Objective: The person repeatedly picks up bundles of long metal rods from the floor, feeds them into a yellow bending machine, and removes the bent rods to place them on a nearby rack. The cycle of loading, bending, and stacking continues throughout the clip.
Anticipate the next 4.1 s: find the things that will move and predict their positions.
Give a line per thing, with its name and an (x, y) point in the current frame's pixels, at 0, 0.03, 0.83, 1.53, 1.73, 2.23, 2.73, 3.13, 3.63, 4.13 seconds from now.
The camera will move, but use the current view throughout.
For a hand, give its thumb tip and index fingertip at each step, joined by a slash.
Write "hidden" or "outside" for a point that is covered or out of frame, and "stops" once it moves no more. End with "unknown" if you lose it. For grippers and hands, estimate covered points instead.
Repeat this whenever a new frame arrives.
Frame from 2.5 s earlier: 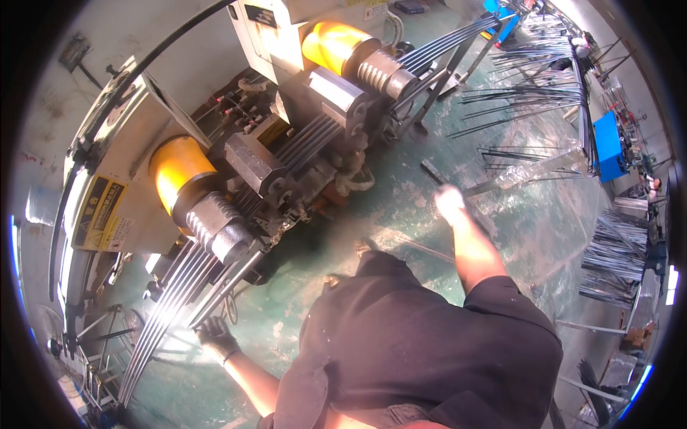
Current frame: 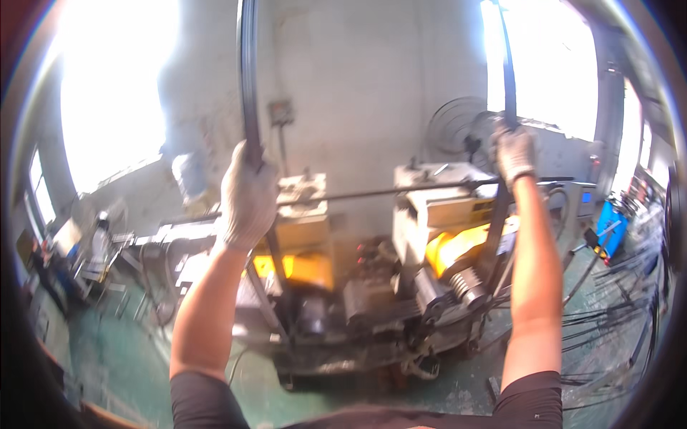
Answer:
bundle of long metal rods: (376, 330) (372, 323) (390, 330) (388, 325) (387, 328) (372, 324) (380, 346) (486, 422) (595, 415) hidden
left hand: (271, 164)/(271, 152) (269, 164)/(268, 152) (267, 155)/(260, 145) (245, 184)/(243, 173) (243, 186)/(241, 176) (228, 203)/(232, 198) (181, 253)/(202, 228) (249, 402)/(259, 402) outside outside
right hand: (496, 119)/(497, 135) (497, 119)/(498, 134) (497, 118)/(498, 130) (515, 166)/(530, 162) (499, 279)/(503, 277) (439, 295)/(437, 296) (455, 316)/(448, 318) (563, 380)/(555, 385) unknown

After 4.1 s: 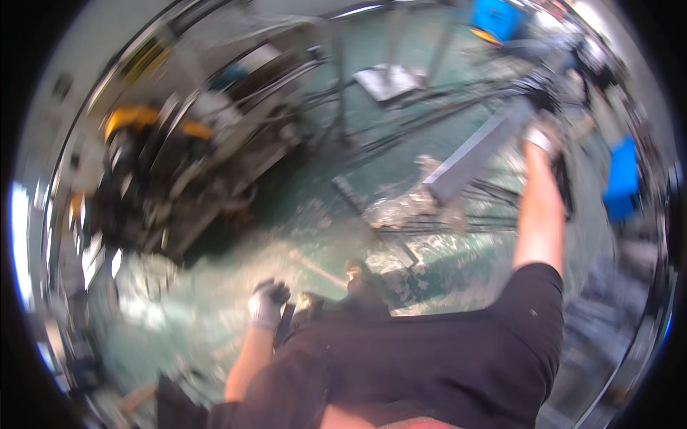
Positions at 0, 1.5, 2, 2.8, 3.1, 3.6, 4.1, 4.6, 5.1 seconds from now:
left hand: (275, 283)/(273, 277) (248, 426)/(249, 424) outside outside outside (202, 420)/(205, 417) (215, 417)/(218, 414) outside outside
right hand: (538, 124)/(547, 122) (207, 402)/(200, 393) (205, 411)/(200, 402) (199, 401)/(199, 393) (209, 395)/(207, 388) (199, 387)/(198, 377) (208, 392)/(208, 384) (204, 394)/(204, 392) (202, 400)/(199, 393)

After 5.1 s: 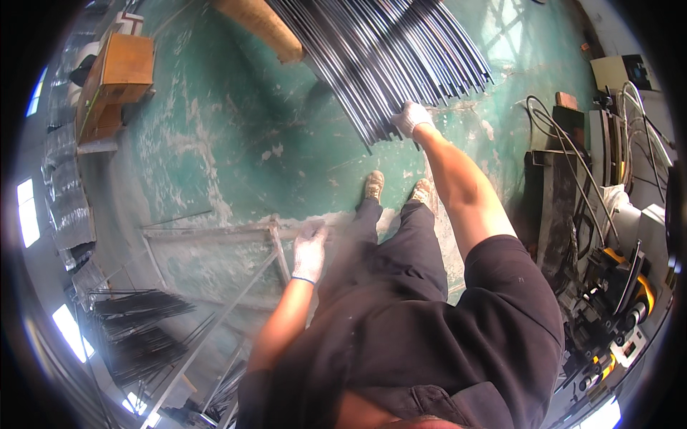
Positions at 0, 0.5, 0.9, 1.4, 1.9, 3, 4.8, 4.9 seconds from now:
bundle of long metal rods: (343, 38) (382, 77) (421, 148) (588, 269) (628, 283) (605, 317) (603, 326) (604, 317)
left hand: (324, 229)/(323, 224) (370, 157)/(372, 157) (408, 92)/(415, 94) (645, 115)/(642, 115) unknown
right hand: (395, 116)/(406, 110) (466, 280)/(476, 276) (482, 328)/(484, 329) (541, 362)/(540, 358) (578, 352)/(580, 346) (598, 322)/(597, 321) (595, 345)/(588, 338) (597, 339)/(589, 332)

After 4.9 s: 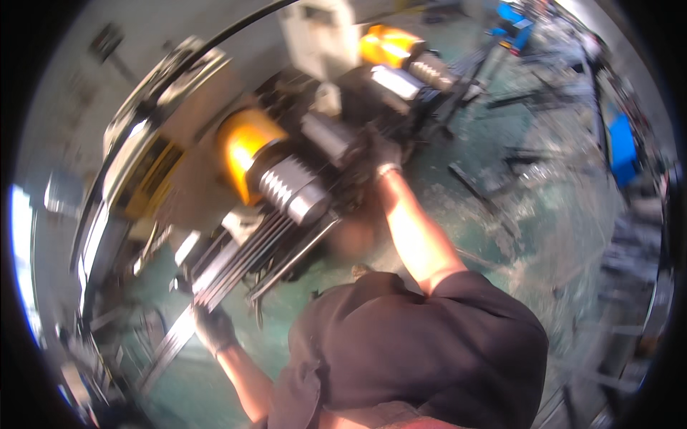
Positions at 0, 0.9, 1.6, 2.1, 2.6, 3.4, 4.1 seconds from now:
bundle of long metal rods: (349, 161) (322, 196) (386, 145) (374, 138) stops
left hand: (213, 297)/(206, 289) (151, 371)/(150, 365) (138, 383)/(141, 373) (180, 379)/(188, 370) (282, 299)/(281, 291) (221, 309)/(221, 307) (169, 312)/(162, 318)
right hand: (379, 123)/(382, 136) (419, 178)/(416, 170) (421, 284)/(425, 281) (383, 247)/(386, 254) (403, 204)/(408, 213) (470, 200)/(474, 203) (445, 61)/(459, 51)

